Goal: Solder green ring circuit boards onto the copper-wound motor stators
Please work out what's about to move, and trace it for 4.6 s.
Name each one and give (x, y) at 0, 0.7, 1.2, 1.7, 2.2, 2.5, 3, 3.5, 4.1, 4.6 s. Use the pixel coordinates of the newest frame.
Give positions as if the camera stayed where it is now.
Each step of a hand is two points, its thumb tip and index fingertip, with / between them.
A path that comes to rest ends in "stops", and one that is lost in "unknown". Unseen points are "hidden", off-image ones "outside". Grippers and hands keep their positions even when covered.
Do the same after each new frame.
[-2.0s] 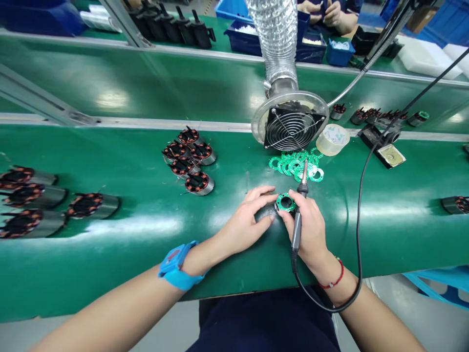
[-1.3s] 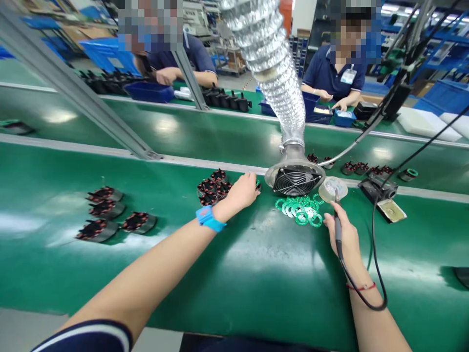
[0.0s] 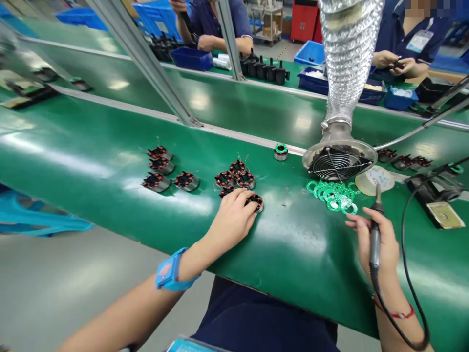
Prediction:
soldering iron: (376, 233) (328, 224) (360, 255) (367, 260) (366, 259) (354, 252) (352, 238) (336, 243) (375, 216) (375, 218)
copper-wound stator: (254, 203) (296, 216) (303, 224) (303, 220) (304, 220) (305, 221) (308, 228) stops
green ring circuit board: hidden (321, 216) (321, 219) (321, 219) (321, 219) (321, 219) (323, 224) (321, 233) (320, 242) (320, 242)
copper-wound stator: hidden (315, 144) (315, 144) (315, 144) (315, 144) (315, 144) (315, 144) (315, 144) (276, 125) (288, 134)
left hand: (256, 212)/(258, 210) (296, 227)/(297, 209) (301, 233)/(313, 217) (304, 230)/(313, 216) (305, 229)/(313, 217) (304, 229)/(314, 218) (309, 245)/(319, 221) (299, 224)/(295, 226) (275, 123)/(268, 114) (287, 134)/(292, 114)
right hand: (356, 221)/(361, 211) (323, 220)/(323, 203) (344, 243)/(345, 233) (344, 244)/(342, 240) (345, 245)/(345, 239) (339, 239)/(340, 221) (332, 223)/(337, 211) (317, 244)/(323, 224) (357, 209)/(366, 198) (358, 210)/(368, 197)

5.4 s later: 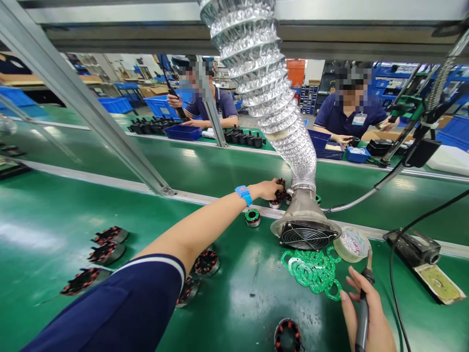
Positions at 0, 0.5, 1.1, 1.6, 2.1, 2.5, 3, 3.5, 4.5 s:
soldering iron: (364, 303) (366, 304) (375, 322) (367, 307) (366, 308) (350, 337) outside (302, 335) outside
green ring circuit board: outside outside outside outside outside outside outside (291, 329) (287, 346)
copper-wound stator: (278, 188) (269, 193) hidden hidden hidden hidden hidden hidden hidden
copper-wound stator: (281, 197) (281, 197) (281, 197) (275, 192) (233, 195) (216, 246) (214, 244) stops
left hand: (276, 199)/(282, 191) (275, 195)/(275, 191) (228, 214)/(228, 214) (281, 190)/(277, 185) (239, 199)/(238, 192) (222, 259)/(227, 249) (277, 340)/(274, 350) (273, 333)/(292, 310) outside/(300, 335)
right hand: (342, 291)/(351, 270) (347, 293)/(353, 271) (349, 304)/(356, 275) (345, 296)/(351, 273) (343, 298)/(348, 274) (325, 319)/(329, 293) outside/(312, 323) (292, 339)/(287, 304) outside/(305, 322)

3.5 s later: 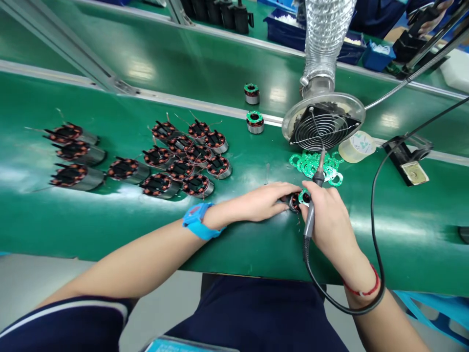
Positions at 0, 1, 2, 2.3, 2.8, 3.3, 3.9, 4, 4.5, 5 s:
soldering iron: (314, 200) (325, 213) (316, 205) (313, 208) (342, 225) (337, 210) (316, 203) (312, 205) (322, 220) (338, 226)
green ring circuit board: (305, 198) (300, 208) (299, 197) (297, 199) (298, 197) (298, 197) (300, 197) (297, 199) stops
left hand: (287, 204)/(301, 191) (301, 212)/(309, 203) (293, 197)/(290, 198) (295, 193)/(292, 197) (287, 193)/(286, 197) (286, 192)/(285, 198) (287, 195)/(287, 199) (291, 196)/(290, 200) (283, 194)/(285, 199) (280, 193)/(282, 196)
right hand: (305, 203)/(300, 185) (309, 212)/(316, 194) (294, 206)/(302, 188) (297, 207)/(295, 189) (329, 221)/(325, 207) (320, 211)/(327, 189) (296, 207)/(301, 182) (292, 209)/(299, 184) (306, 211)/(305, 191) (324, 225)/(319, 212)

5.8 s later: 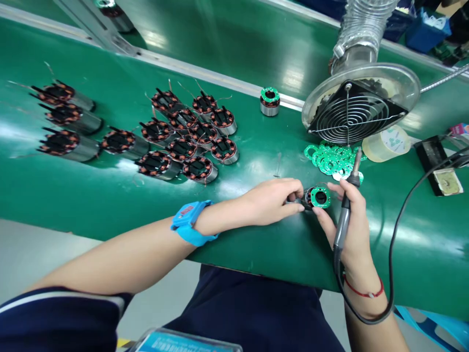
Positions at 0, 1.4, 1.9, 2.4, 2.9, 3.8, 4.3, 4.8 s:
soldering iron: (346, 208) (363, 240) (355, 222) (337, 219) (328, 213) (343, 216) (384, 205) (385, 204)
copper-wound stator with green ring board: (270, 102) (270, 102) (270, 102) (270, 102) (270, 102) (270, 102) (277, 95) (264, 84)
copper-wound stator: (316, 198) (310, 203) (312, 203) (310, 203) (313, 203) (328, 204) (280, 114) (265, 101)
green ring circuit board: (320, 198) (313, 202) (314, 201) (312, 201) (315, 202) (332, 203) hidden hidden
left hand: (301, 206)/(300, 202) (297, 190)/(295, 196) (297, 191)/(296, 197) (304, 216)/(312, 192) (303, 212)/(317, 194) (306, 212)/(323, 185) (271, 132)/(276, 110) unknown
right hand: (313, 209)/(336, 179) (341, 238)/(340, 217) (335, 214)/(347, 191) (315, 211)/(329, 192) (305, 213)/(317, 189) (319, 210)/(331, 184) (364, 196)/(374, 177) (378, 191)/(381, 175)

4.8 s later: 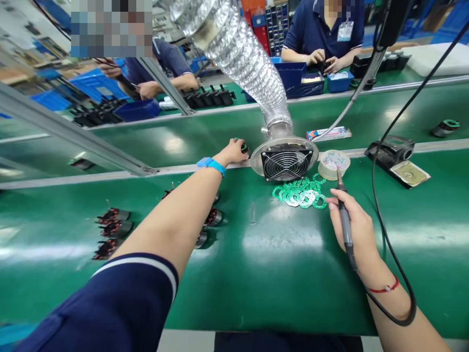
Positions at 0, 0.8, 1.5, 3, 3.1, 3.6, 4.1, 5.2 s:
soldering iron: (344, 215) (339, 224) (321, 209) (339, 263) (341, 263) (338, 264) (338, 264) (356, 225)
copper-wound stator with green ring board: (223, 164) (185, 167) stops
copper-wound stator: (213, 178) (147, 183) stops
copper-wound stator: (213, 217) (252, 220) (279, 229) (271, 233) stops
right hand: (333, 206)/(330, 191) (320, 216)/(321, 201) (313, 212)/(311, 193) (320, 256)/(321, 247) stops

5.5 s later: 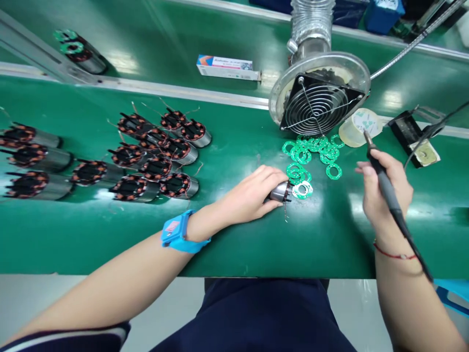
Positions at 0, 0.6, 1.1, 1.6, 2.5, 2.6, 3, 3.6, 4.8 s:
soldering iron: (385, 186) (329, 208) (328, 223) (307, 198) (326, 221) (326, 221) (326, 210) (313, 205) (323, 208)
copper-wound stator: (281, 192) (285, 206) (290, 210) (290, 201) (296, 208) (296, 207) (297, 203) (289, 201) (290, 199)
green ring circuit board: hidden (303, 216) (310, 218) (296, 201) (296, 213) (297, 211) (299, 202) (291, 199) (292, 197)
left hand: (281, 201)/(288, 185) (287, 218)/(293, 200) (277, 203)/(294, 201) (292, 209)/(295, 202) (295, 220)/(309, 212) (295, 218)/(309, 210) (292, 221)/(301, 189) (287, 194)/(285, 194) (281, 187)/(278, 192)
right hand: (361, 169)/(366, 152) (307, 201)/(311, 181) (300, 222)/(311, 197) (300, 204)/(292, 182) (309, 218)/(314, 197) (308, 218)/(313, 198) (305, 216)/(306, 190) (289, 212)/(294, 183) (305, 208)/(305, 180)

